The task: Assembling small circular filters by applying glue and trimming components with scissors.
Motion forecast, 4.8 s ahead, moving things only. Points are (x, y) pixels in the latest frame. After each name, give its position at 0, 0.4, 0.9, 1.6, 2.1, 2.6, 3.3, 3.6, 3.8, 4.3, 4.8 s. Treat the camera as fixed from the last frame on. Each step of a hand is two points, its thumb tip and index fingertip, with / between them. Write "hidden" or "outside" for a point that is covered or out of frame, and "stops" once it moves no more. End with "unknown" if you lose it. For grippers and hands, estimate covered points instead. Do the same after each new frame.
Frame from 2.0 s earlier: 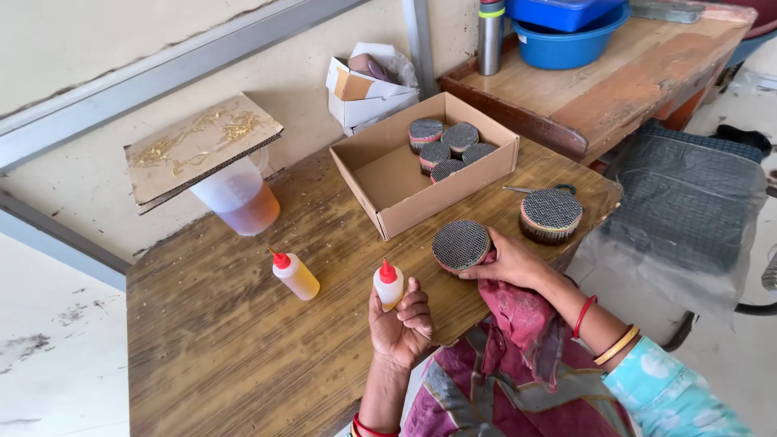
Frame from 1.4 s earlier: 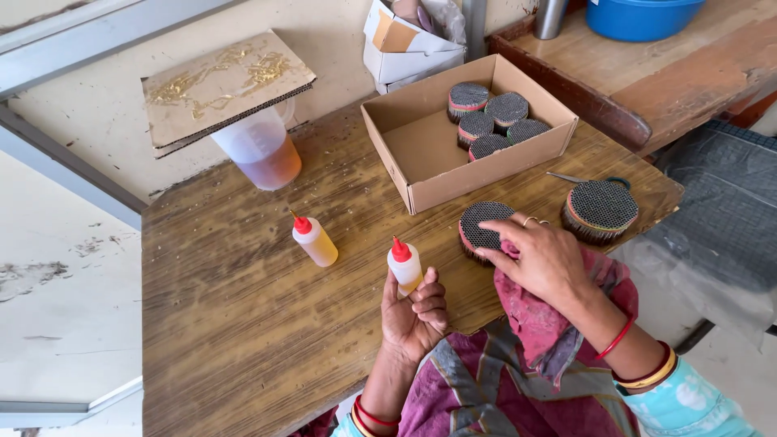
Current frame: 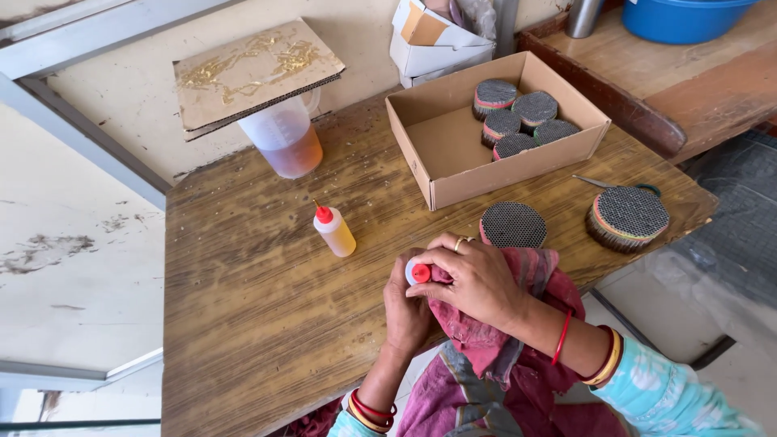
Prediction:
translucent glue squeeze bottle: (416, 273) (426, 284) (438, 282) (430, 274) (428, 271) (415, 266) (417, 275) stops
red nozzle cap: (421, 273) (430, 270) (440, 266) (438, 258) (434, 259) (557, 247) outside (763, 295) (758, 298) (735, 205) (650, 208)
maroon cloth rag: (492, 322) (500, 329) (518, 334) (499, 335) (485, 336) (583, 338) outside (773, 393) (763, 393) (691, 283) (647, 279)
left hand: (434, 273)/(426, 253) (453, 288)/(439, 264) (459, 291)/(450, 262) (446, 284)/(436, 257) (451, 282)/(433, 257) (438, 274)/(409, 243) (486, 328)/(464, 311) (639, 341)/(649, 325) (686, 315)/(763, 302) (574, 340)/(590, 319) (587, 325)/(600, 306)
right hand: (410, 298)/(420, 261) (425, 291)/(431, 268) (447, 284)/(428, 258) (439, 273)/(432, 219) (424, 273)/(430, 218) (556, 264)/(588, 202) (759, 277)/outside (739, 303)/outside (740, 307)/outside (725, 207)/(743, 196) (644, 216)/(651, 205)

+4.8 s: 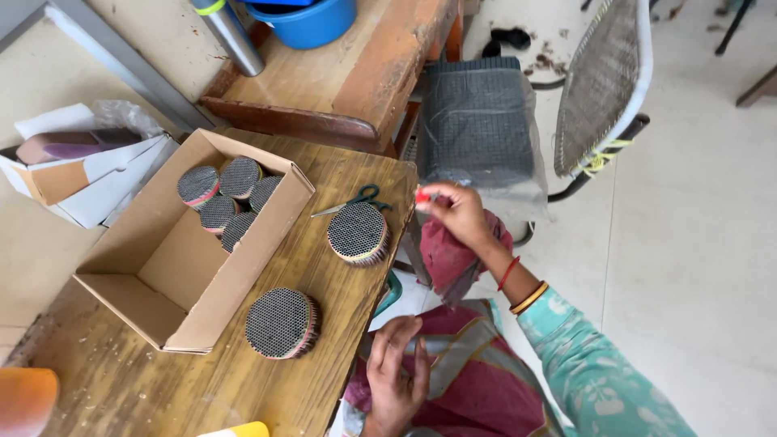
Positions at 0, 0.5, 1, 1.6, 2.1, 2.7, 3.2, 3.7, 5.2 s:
red nozzle cap: (421, 195) (411, 237) (350, 210) (341, 213) (339, 211) (362, 200) (378, 207) (387, 206) (385, 196)
maroon cloth rag: (454, 252) (445, 305) (443, 246) (448, 236) (458, 252) (514, 313) (522, 349) (522, 349) (543, 309)
green-handled scissors: (353, 200) (353, 200) (368, 194) (380, 188) (395, 185) (425, 240) (444, 251) (446, 252) (441, 240)
left hand: (421, 342)/(417, 322) (415, 254)/(403, 222) (337, 216)/(346, 206) (333, 222)/(325, 197) (346, 218)/(327, 196) (351, 209)/(361, 197) (379, 214)/(375, 198) (377, 222)/(383, 200) (373, 202)/(382, 192)
right hand: (422, 204)/(420, 193) (416, 238)/(414, 234) (374, 191)/(367, 185) (397, 196)/(388, 184) (410, 205)/(401, 178) (437, 263)/(431, 221) (446, 267)/(431, 265) (454, 263)/(440, 272) (450, 265)/(449, 228)

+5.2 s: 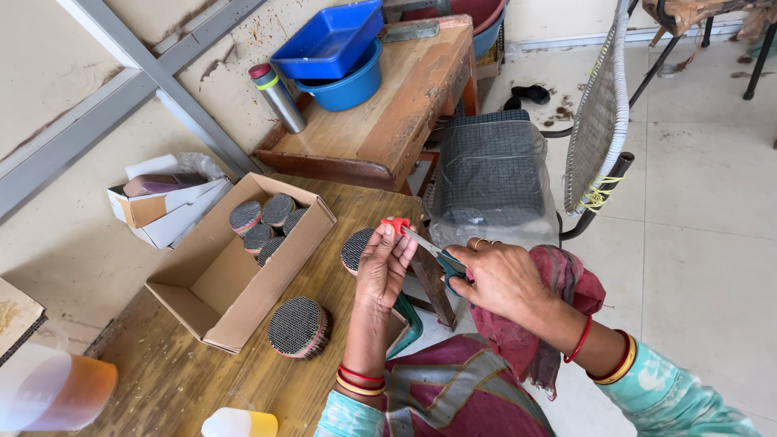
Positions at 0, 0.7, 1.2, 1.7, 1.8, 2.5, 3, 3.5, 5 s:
red nozzle cap: (397, 225) (394, 224) (399, 225) (397, 225) (395, 224) (410, 231) (397, 220) (396, 225) (311, 360)
maroon cloth rag: (540, 322) (536, 333) (537, 331) (534, 338) (534, 339) (530, 361) (527, 370) (539, 335) (539, 326)
green-handled scissors: (442, 257) (450, 259) (447, 258) (451, 261) (453, 261) (459, 270) (458, 273) (450, 261) (464, 238)
left hand: (387, 230)/(394, 221) (384, 230)/(391, 220) (388, 232)/(395, 219) (386, 231)/(394, 219) (385, 231)/(392, 219) (408, 236)/(404, 222) (400, 228)/(393, 214) (385, 231)/(393, 218) (320, 375)/(304, 361)
right hand: (454, 282)/(452, 249) (461, 285)/(460, 252) (456, 282)/(455, 250) (460, 286)/(457, 253) (463, 285)/(458, 254) (461, 283)/(457, 293) (463, 298)/(456, 288) (462, 287)/(462, 255) (479, 261)/(483, 235)

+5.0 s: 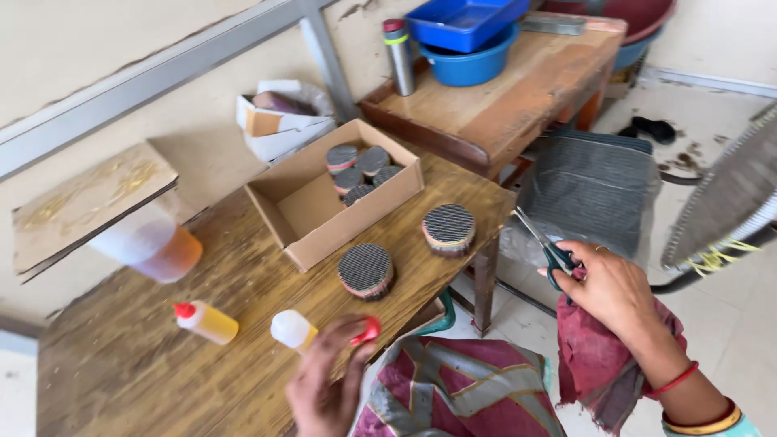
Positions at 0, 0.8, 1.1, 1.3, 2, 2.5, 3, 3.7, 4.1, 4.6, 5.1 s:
translucent glue squeeze bottle: (295, 331) (295, 331) (301, 358) (293, 339) (279, 318) stops
red nozzle cap: (367, 329) (223, 435) outside outside (242, 356) (264, 300) (255, 308) hidden hidden (293, 296) (293, 296)
maroon cloth rag: (601, 358) (544, 240) (530, 251) (493, 255) (384, 328) (373, 328) (332, 366) (364, 347) stops
green-handled scissors: (549, 248) (464, 203) (450, 208) stops
small white cardboard box: (283, 120) (283, 120) (283, 120) (283, 120) (283, 120) (283, 120) (283, 120) (286, 142) (291, 141) (260, 105) (299, 176)
bunch of pink case, purple comb and white foam: (282, 103) (282, 103) (282, 103) (282, 103) (282, 103) (282, 103) (282, 103) (283, 126) (285, 123) (243, 81) (265, 140)
crumpled clear plastic bag: (317, 100) (317, 100) (317, 100) (317, 100) (317, 100) (317, 100) (317, 100) (316, 118) (315, 117) (287, 74) (374, 126)
left hand: (373, 346)/(361, 328) (246, 415)/(223, 386) (337, 378)/(303, 337) (320, 351)/(295, 326) outside/(240, 422) (278, 306)/(274, 293) (272, 320)/(265, 291) (263, 154)/(254, 128) (270, 141)/(260, 135) (224, 111)/(214, 107) (208, 169)/(186, 166)
right hand: (549, 274)/(559, 248) (487, 210)/(486, 195) (484, 189)/(489, 174) (453, 193)/(453, 178) (298, 434)/(294, 404) (328, 429)/(305, 402) (333, 353)/(318, 334) (342, 337)/(334, 319) (347, 334)/(334, 325) (342, 333)/(330, 315) (404, 274)/(420, 217)

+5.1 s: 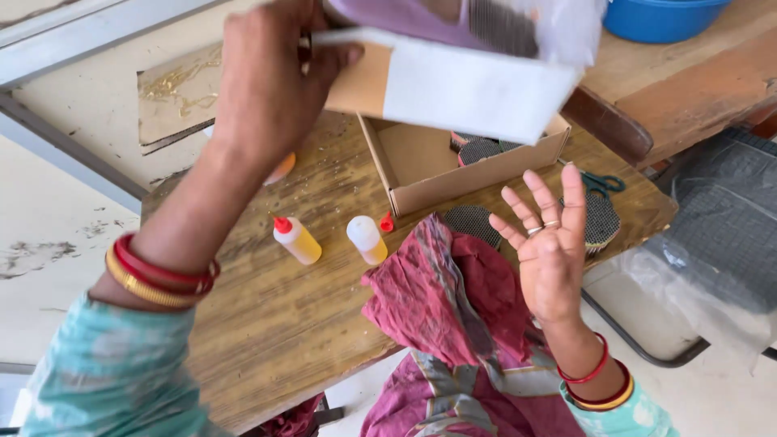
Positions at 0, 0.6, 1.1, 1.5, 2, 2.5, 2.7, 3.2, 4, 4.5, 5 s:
red nozzle cap: (387, 223) (387, 223) (378, 219) (370, 216) (360, 211) (364, 213) (364, 215) (378, 215) stops
small white cardboard box: (443, 79) (293, 380) (291, 358) (249, 344) (256, 346) (281, 356) (287, 358) (256, 336) (271, 333) (300, 331) (300, 331)
bunch of pink case, purple comb and white foam: (425, 18) (271, 385) (264, 359) (225, 348) (235, 348) (252, 362) (256, 365) (226, 333) (248, 312) (266, 270) (278, 261)
crumpled clear plastic bag: (568, 30) (367, 327) (335, 308) (291, 309) (306, 314) (334, 318) (341, 323) (359, 338) stops
left hand: (346, 42)/(323, 31) (229, 418)/(215, 389) (222, 414)/(215, 385) (227, 424)/(179, 371) (247, 384)/(226, 327) (258, 428)/(233, 346) (255, 412)/(241, 352) (224, 387)/(219, 326) (195, 338)/(192, 332) (277, 333)/(286, 322) (303, 330)/(311, 326)
right hand: (537, 236)/(568, 171) (410, 353)/(400, 303) (391, 211)/(391, 212) (401, 221)/(397, 202) (359, 219)/(354, 207) (366, 226)/(361, 214) (365, 231)/(360, 215) (273, 377)/(207, 337) (295, 345)/(257, 288) (296, 316)/(297, 236) (301, 309)/(315, 226)

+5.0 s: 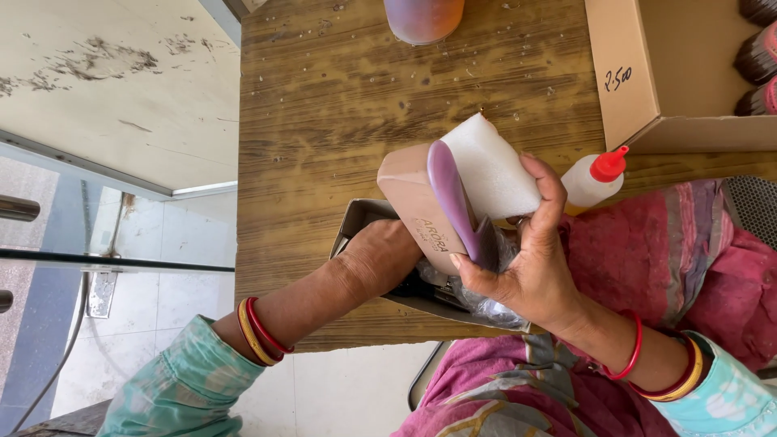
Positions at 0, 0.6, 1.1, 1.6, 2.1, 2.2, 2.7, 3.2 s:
bunch of pink case, purple comb and white foam: (455, 194) (469, 198) (470, 199) (474, 200) (489, 193) (495, 191) (512, 193) (519, 189)
small brass nozzle tip: hidden (371, 232) (359, 220) hidden hidden hidden hidden hidden
left hand: (407, 254)/(415, 250) (364, 243)/(373, 228) (345, 218)/(357, 208) (378, 244)/(380, 241) (394, 245)/(406, 226) (392, 245)/(408, 224) (396, 243)/(403, 227) (433, 262)/(430, 223)
right hand: (458, 263)/(525, 156) (466, 268)/(535, 157) (468, 267)/(539, 159) (470, 271)/(545, 162) (481, 270)/(557, 161) (485, 269)/(563, 163) (500, 265)/(587, 165) (507, 263)/(598, 160)

